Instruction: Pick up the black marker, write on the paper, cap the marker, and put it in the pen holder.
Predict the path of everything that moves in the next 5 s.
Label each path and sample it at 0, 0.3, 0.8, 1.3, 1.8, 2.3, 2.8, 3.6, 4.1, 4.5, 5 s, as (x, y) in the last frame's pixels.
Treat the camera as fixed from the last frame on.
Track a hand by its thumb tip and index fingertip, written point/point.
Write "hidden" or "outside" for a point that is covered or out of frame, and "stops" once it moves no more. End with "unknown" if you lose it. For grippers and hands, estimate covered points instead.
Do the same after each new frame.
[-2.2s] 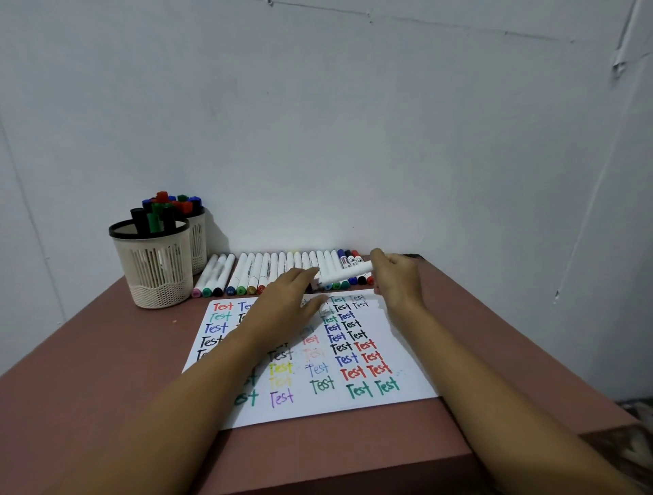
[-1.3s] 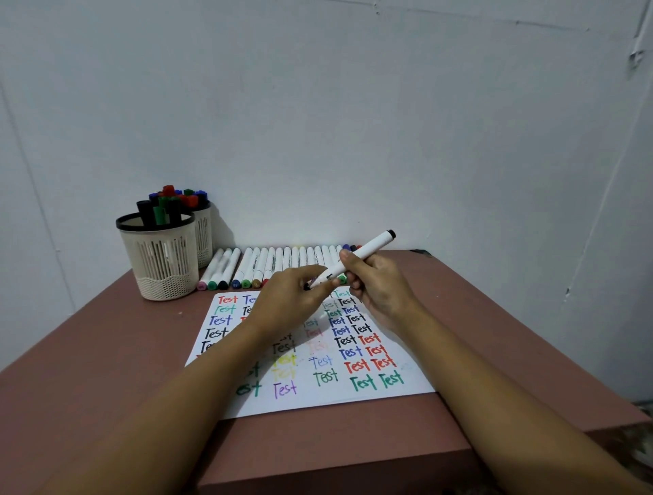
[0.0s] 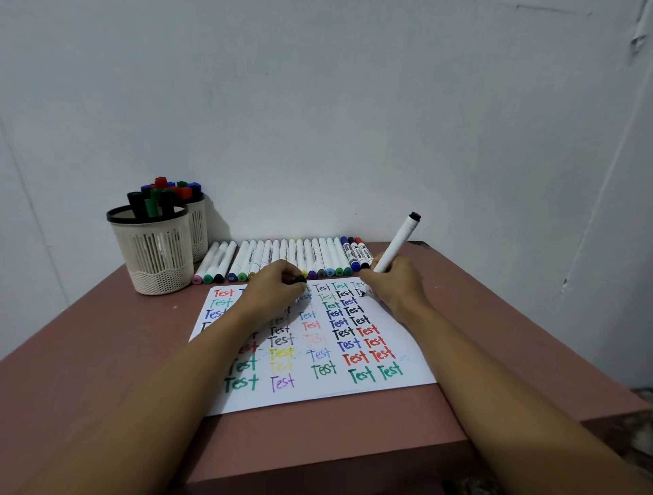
plain white marker with black cap: (391, 253) (385, 253) (389, 253) (394, 249) (390, 252) (391, 249) (404, 246) (372, 251) (366, 258) (366, 255) (221, 197)
left hand: (304, 280)/(302, 274) (305, 281)/(303, 274) (305, 282)/(303, 275) (305, 282)/(304, 275) (304, 283)/(304, 276) (305, 283)/(304, 275) (310, 275)/(315, 272) (325, 271)/(328, 265) (324, 271)/(317, 295) (322, 260)/(326, 270) (204, 156)/(193, 150)
right hand: (360, 274)/(369, 270) (358, 277)/(369, 275) (363, 275)/(371, 273) (368, 269)/(376, 270) (367, 271)/(375, 273) (370, 267)/(376, 268) (370, 256)/(380, 263) (337, 256)/(337, 261) (334, 267)/(332, 268) (341, 254)/(334, 256) (333, 296)/(334, 286)

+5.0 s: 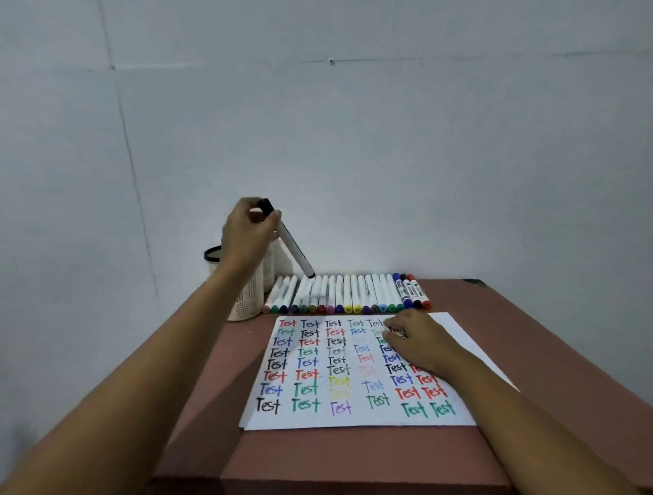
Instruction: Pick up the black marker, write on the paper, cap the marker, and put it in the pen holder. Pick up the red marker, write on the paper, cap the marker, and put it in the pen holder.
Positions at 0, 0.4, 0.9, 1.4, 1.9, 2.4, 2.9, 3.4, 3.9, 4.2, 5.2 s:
plain white marker with black cap: (288, 240) (221, 206) (218, 229) (215, 251) stops
white marker with red cap: (418, 291) (418, 291) (418, 291) (418, 291) (418, 291) (411, 280) (392, 311) (395, 308) (445, 305) stops
left hand: (275, 208)/(267, 202) (214, 170)/(205, 160) (252, 233)/(248, 223) (354, 316)/(353, 306) (362, 318)/(360, 312) (354, 308)/(356, 295) (377, 313)/(369, 318) (387, 308)/(378, 305) (334, 296)/(347, 290) (347, 305)/(349, 290) (349, 312)/(355, 308)
right hand: (381, 328)/(382, 319) (376, 325)/(376, 315) (375, 323)/(375, 313) (375, 321)/(373, 317) (432, 289)/(426, 297) (441, 278)/(442, 282) (421, 282)/(421, 298) (394, 287)/(394, 299) (417, 298)/(427, 305) (414, 315)/(422, 314) (419, 304)/(428, 310)

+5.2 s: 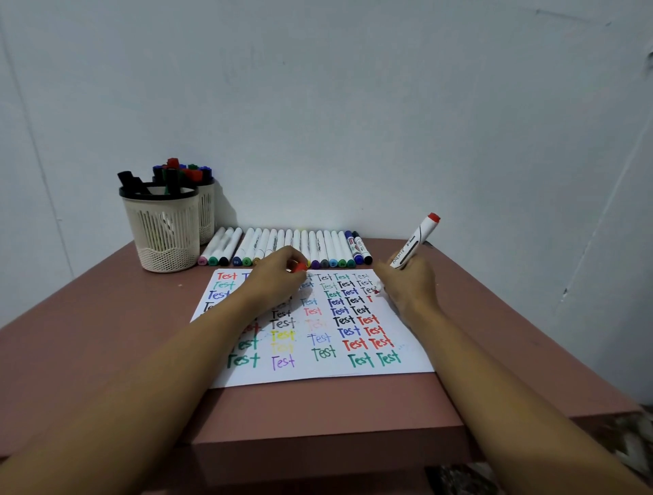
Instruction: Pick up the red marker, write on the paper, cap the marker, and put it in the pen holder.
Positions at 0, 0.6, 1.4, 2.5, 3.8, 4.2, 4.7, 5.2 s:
white marker with red cap: (407, 251) (404, 251) (410, 253) (402, 248) (343, 242) (265, 206) (147, 151) (147, 175)
left hand: (302, 267)/(309, 263) (302, 267)/(309, 261) (303, 266)/(310, 262) (330, 272)/(332, 261) (316, 238)/(320, 240) (255, 177)/(249, 162) (148, 124)/(142, 102) (211, 174)/(213, 157)
right hand: (375, 260)/(384, 266) (374, 265)/(384, 269) (382, 264)/(390, 265) (368, 249)/(367, 253) (372, 240)/(368, 244) (346, 284)/(343, 278) (342, 282)/(336, 275) (340, 280)/(336, 274)

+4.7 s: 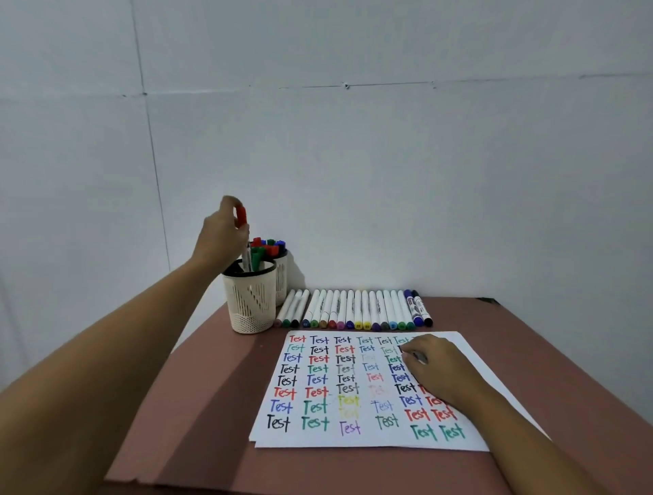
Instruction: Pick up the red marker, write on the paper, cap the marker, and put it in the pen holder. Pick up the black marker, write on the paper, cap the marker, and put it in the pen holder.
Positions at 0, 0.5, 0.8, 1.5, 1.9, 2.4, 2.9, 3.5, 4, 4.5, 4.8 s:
white marker with red cap: (244, 243) (243, 260) (242, 269) stops
printed white marker with black cap: (421, 308) (421, 308) (421, 308) (421, 308) (429, 298) (413, 336) (420, 333) (479, 330) (464, 337) (463, 336) (475, 334)
left hand: (245, 222)/(242, 207) (288, 256)/(290, 241) (362, 316)/(366, 308) (371, 336)/(376, 334) (368, 326)/(372, 315) (390, 335)/(389, 328) (399, 335)/(396, 328) (359, 321)/(368, 311) (366, 333)/(366, 324) stops
right hand: (402, 347)/(396, 339) (400, 346)/(396, 338) (403, 347)/(397, 338) (432, 314)/(431, 320) (449, 297)/(449, 305) (443, 318)/(443, 332) (411, 322)/(409, 328) (438, 324)/(454, 333) (439, 350)/(445, 346) (438, 343)/(444, 343) (443, 336)/(451, 340)

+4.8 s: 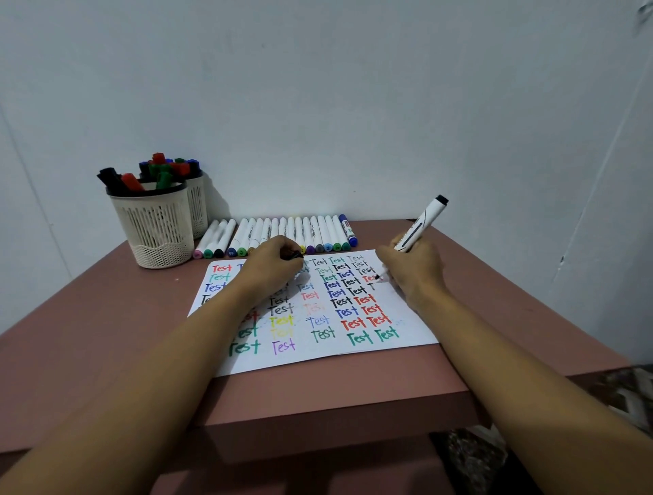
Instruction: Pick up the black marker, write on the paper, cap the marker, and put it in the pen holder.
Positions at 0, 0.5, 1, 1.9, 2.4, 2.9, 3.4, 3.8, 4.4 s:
printed white marker with black cap: (412, 236) (403, 239) (407, 237) (408, 236) (414, 232) (380, 237) (377, 238) (324, 221) (175, 149)
left hand: (300, 255)/(302, 248) (301, 255)/(303, 249) (302, 257)/(303, 248) (302, 254)/(306, 249) (324, 256)/(326, 246) (335, 256)/(342, 245) (338, 244)/(345, 254) (294, 216)/(294, 216) (160, 129)/(150, 104)
right hand: (378, 250)/(387, 252) (376, 255)/(382, 256) (381, 253)/(387, 254) (383, 252)/(386, 255) (368, 224)/(383, 240) (352, 238)/(349, 242) (355, 237)/(347, 242) (372, 222)/(361, 234) (348, 273)/(349, 269)

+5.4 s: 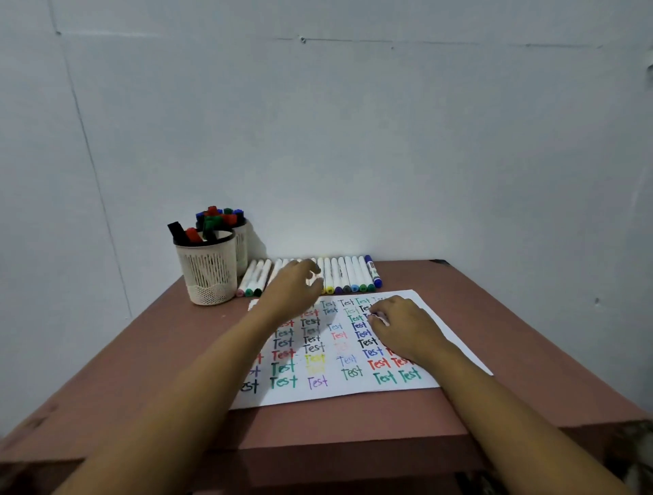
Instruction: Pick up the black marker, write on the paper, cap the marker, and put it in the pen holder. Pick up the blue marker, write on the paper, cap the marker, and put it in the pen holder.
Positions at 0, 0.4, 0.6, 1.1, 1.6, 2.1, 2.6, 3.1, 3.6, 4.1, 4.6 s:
white marker with blue cap: (372, 272) (372, 272) (372, 272) (382, 266) (373, 295) (387, 291) (420, 287) (434, 292) stops
left hand: (321, 274)/(320, 266) (331, 304)/(330, 298) (334, 304)/(333, 299) (330, 306)/(329, 300) (352, 301)/(352, 274) (365, 301)/(359, 302) (338, 280)/(332, 281) (315, 299)/(316, 284) (317, 302)/(319, 292) stops
right hand: (369, 311)/(368, 303) (380, 275)/(380, 287) (391, 274)/(388, 281) (399, 267)/(398, 272) (405, 286)/(405, 296) (376, 283)/(380, 295) (412, 274)/(409, 281) (410, 303)/(417, 309) stops

